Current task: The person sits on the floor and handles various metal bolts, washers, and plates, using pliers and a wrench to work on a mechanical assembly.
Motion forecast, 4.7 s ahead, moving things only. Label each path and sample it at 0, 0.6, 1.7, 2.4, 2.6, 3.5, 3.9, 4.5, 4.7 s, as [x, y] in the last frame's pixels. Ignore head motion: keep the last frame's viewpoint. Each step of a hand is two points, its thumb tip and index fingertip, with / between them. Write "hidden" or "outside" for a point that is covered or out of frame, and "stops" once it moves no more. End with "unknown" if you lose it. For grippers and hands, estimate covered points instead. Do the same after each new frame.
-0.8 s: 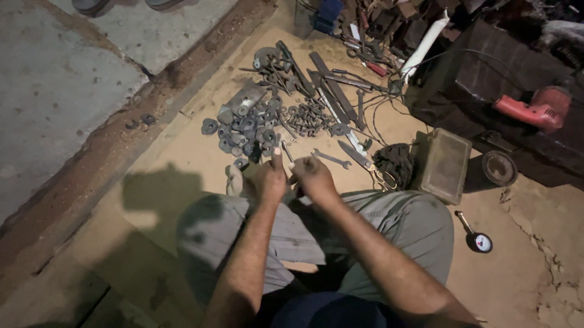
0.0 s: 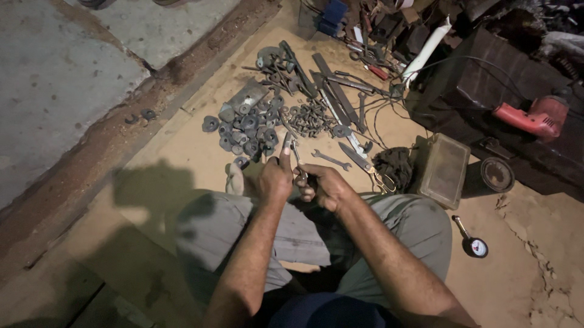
metal pliers: [286, 151] [291, 155] hidden [288, 154] [289, 156] [285, 163] [279, 153] [287, 153] [286, 153]
left hand: [287, 150]/[281, 164] [290, 154]/[290, 174] [285, 160]/[284, 162] [288, 153]/[286, 170] [289, 156]/[285, 170] [285, 156]/[281, 170] [290, 152]/[278, 163] [284, 153]/[281, 169] [285, 155]/[284, 173]
right hand: [302, 165]/[298, 174] [301, 176]/[303, 174] [295, 164]/[297, 158] [293, 187]/[290, 180] [308, 164]/[301, 157] [298, 145]/[302, 137] [289, 185]/[296, 176] [293, 187]/[289, 182] [297, 175]/[292, 168]

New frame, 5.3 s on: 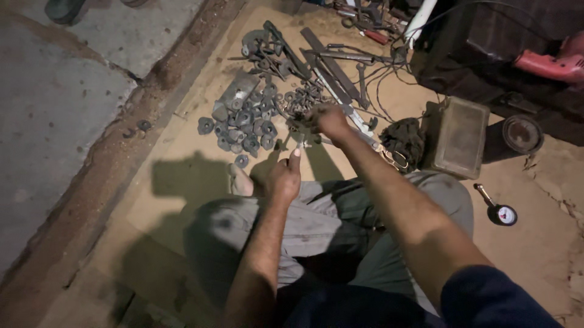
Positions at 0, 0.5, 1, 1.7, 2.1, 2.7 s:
metal pliers: [297, 153] [303, 153] [283, 147] [286, 142] [289, 143] [301, 153]
small silver wrench: [308, 134] [311, 133] [287, 150] [294, 157] [300, 152] [309, 131]
left hand: [296, 151]/[291, 166] [300, 154]/[295, 166] [284, 146]/[282, 163] [285, 145]/[289, 165] [286, 146]/[293, 170] [299, 153]/[292, 166]
right hand: [309, 109]/[304, 111] [312, 92]/[303, 98] [289, 157]/[290, 153] [294, 176]/[297, 178] [301, 174]/[299, 166] [310, 115]/[305, 114]

